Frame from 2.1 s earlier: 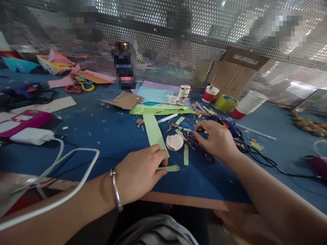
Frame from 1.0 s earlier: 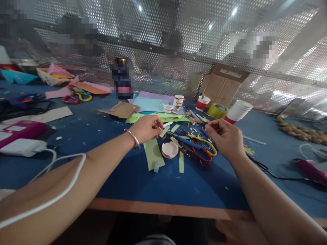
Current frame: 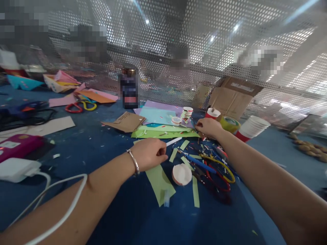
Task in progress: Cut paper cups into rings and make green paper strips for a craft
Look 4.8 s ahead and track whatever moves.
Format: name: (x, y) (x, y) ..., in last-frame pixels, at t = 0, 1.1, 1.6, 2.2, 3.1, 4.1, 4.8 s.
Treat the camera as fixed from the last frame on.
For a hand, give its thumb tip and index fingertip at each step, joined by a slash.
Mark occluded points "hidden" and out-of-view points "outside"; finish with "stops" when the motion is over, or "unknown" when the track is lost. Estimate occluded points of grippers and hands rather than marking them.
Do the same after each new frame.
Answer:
small brown cardboard piece: (192, 125) (177, 145) (173, 135) (175, 137) (181, 142) (187, 145) (193, 154)
red and yellow scissors: (214, 170) (214, 170) (214, 170) (214, 170) (225, 166) (216, 168) (216, 174)
left hand: (167, 157)/(162, 160) (184, 149)/(179, 151) (179, 137)/(173, 141) (182, 141)/(177, 142) (184, 144)/(182, 145) (190, 145)/(189, 147) (197, 155)/(195, 158)
right hand: (196, 127)/(196, 122) (218, 151)/(218, 155) (249, 162)/(249, 165) (243, 163)/(243, 164) (233, 176)/(223, 163) (213, 175)/(204, 159) (201, 175)/(205, 179)

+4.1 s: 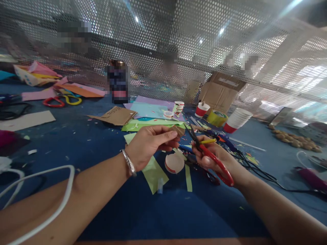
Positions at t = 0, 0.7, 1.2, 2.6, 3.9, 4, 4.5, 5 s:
small brown cardboard piece: (177, 132) (184, 140) (184, 142) (186, 144) (186, 147) stops
red and yellow scissors: (205, 151) (205, 158) (206, 160) (210, 163) (208, 166) stops
left hand: (181, 132)/(180, 134) (187, 141)/(185, 144) (188, 143)/(186, 145) (189, 146)/(188, 150) (192, 152)/(190, 155) (192, 153)/(190, 157) (191, 153)/(188, 157) (191, 151)/(188, 155)
right hand: (203, 157)/(194, 146) (191, 159)/(196, 164) (191, 164)/(194, 164) (192, 167)/(203, 169) stops

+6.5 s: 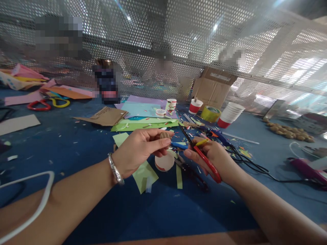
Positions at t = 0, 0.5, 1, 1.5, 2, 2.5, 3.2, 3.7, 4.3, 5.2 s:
small brown cardboard piece: (165, 136) (172, 143) (173, 145) (174, 147) (175, 149) (172, 147) (170, 139) (173, 142) (172, 141) (174, 144)
red and yellow scissors: (200, 151) (196, 159) (197, 162) (199, 164) (198, 164) (198, 155) (196, 157) (195, 160) (194, 159) (197, 162)
left hand: (175, 140)/(174, 141) (178, 146)/(176, 154) (181, 149)/(178, 159) (183, 152)/(179, 163) (185, 153)/(178, 164) (181, 150)/(178, 154) (174, 140)/(166, 140) (176, 142)/(166, 145) (177, 142)/(167, 146) (178, 146)/(168, 148)
right hand: (182, 156)/(193, 158) (181, 175)/(188, 163) (181, 178)/(189, 166) (181, 169)/(186, 169) (180, 170)/(186, 169) (180, 159)/(196, 163) (180, 161)/(187, 162) (178, 165)/(185, 162) (178, 165)/(187, 164) (180, 163)/(191, 167)

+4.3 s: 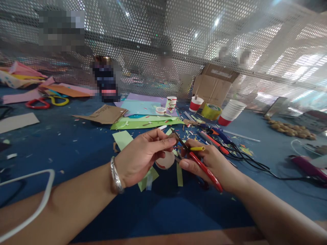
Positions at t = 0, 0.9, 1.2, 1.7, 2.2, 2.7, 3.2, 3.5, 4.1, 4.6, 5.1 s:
small brown cardboard piece: (173, 138) (175, 141) (175, 142) (176, 145) (176, 147) (177, 147) (174, 142) (171, 138) (175, 141) stops
red and yellow scissors: (195, 157) (199, 159) (199, 160) (200, 162) (200, 162) (199, 161) (202, 146) (202, 147) (196, 156) stops
left hand: (178, 139)/(168, 144) (179, 144)/(169, 146) (180, 144)/(168, 146) (182, 147)/(170, 149) (184, 149)/(170, 151) (183, 149)/(170, 150) (179, 144)/(171, 141) (176, 140)/(172, 136) (179, 143)/(178, 143) (180, 142)/(178, 142) (181, 141)/(176, 144)
right hand: (179, 163)/(188, 161) (181, 161)/(192, 164) (179, 163)/(192, 164) (180, 164)/(196, 166) (179, 164)/(195, 167) (178, 163)/(191, 166) (185, 146)/(199, 152) (185, 149)/(196, 153) (180, 161)/(192, 163) (181, 162)/(191, 164) (180, 167)/(190, 161)

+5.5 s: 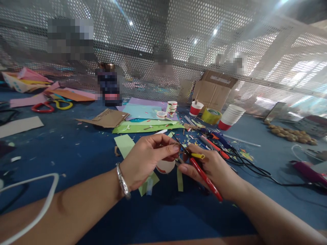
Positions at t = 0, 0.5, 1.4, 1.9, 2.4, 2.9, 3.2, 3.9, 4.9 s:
small brown cardboard piece: (176, 146) (172, 143) (157, 135) (162, 156) (163, 165) (164, 161) (165, 160) (170, 162) (170, 154)
red and yellow scissors: (196, 163) (200, 155) (216, 173) (224, 200) stops
cut-down paper cup base: (166, 165) (166, 165) (166, 165) (166, 165) (165, 162) (163, 161) (164, 159) (169, 160) (170, 155)
left hand: (183, 147)/(177, 149) (178, 144)/(176, 144) (166, 138)/(168, 134) (169, 159)/(171, 159) (165, 166)/(171, 144) (167, 171)/(176, 143) (166, 169)/(180, 141) (170, 171)/(182, 138) (170, 166)/(179, 131)
right hand: (179, 167)/(191, 165) (184, 152)/(198, 159) (213, 172)/(200, 158) (199, 164)/(193, 155) (181, 164)/(178, 164) (174, 163)/(171, 166) (177, 163)/(170, 164) (177, 165)/(171, 164) (184, 158)/(176, 157)

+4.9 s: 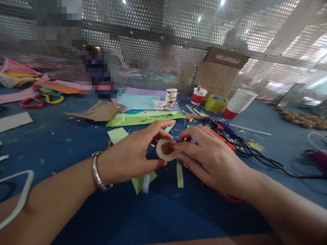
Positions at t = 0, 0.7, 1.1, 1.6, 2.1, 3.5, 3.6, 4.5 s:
small brown cardboard piece: (167, 148) (170, 160) (168, 162) (173, 146) (157, 126) (164, 117) (166, 118) (171, 122)
cut-down paper cup base: (167, 150) (168, 161) (164, 160) stops
dark blue glue gun: (225, 128) (225, 128) (225, 128) (225, 128) (225, 128) (224, 125) (224, 127) (241, 102)
left hand: (168, 162)/(177, 122) (169, 175)/(181, 135) (164, 178)/(176, 141) (172, 150)/(170, 148) (160, 123)/(157, 129) (168, 113)/(167, 119) (169, 114)/(169, 121) (172, 121)/(175, 123)
right hand: (183, 153)/(174, 152) (177, 164)/(178, 165) (177, 164)/(177, 166) (178, 150)/(177, 150) (182, 148)/(180, 150) (224, 129)/(227, 128) (223, 131)/(227, 129) (246, 102)/(239, 109)

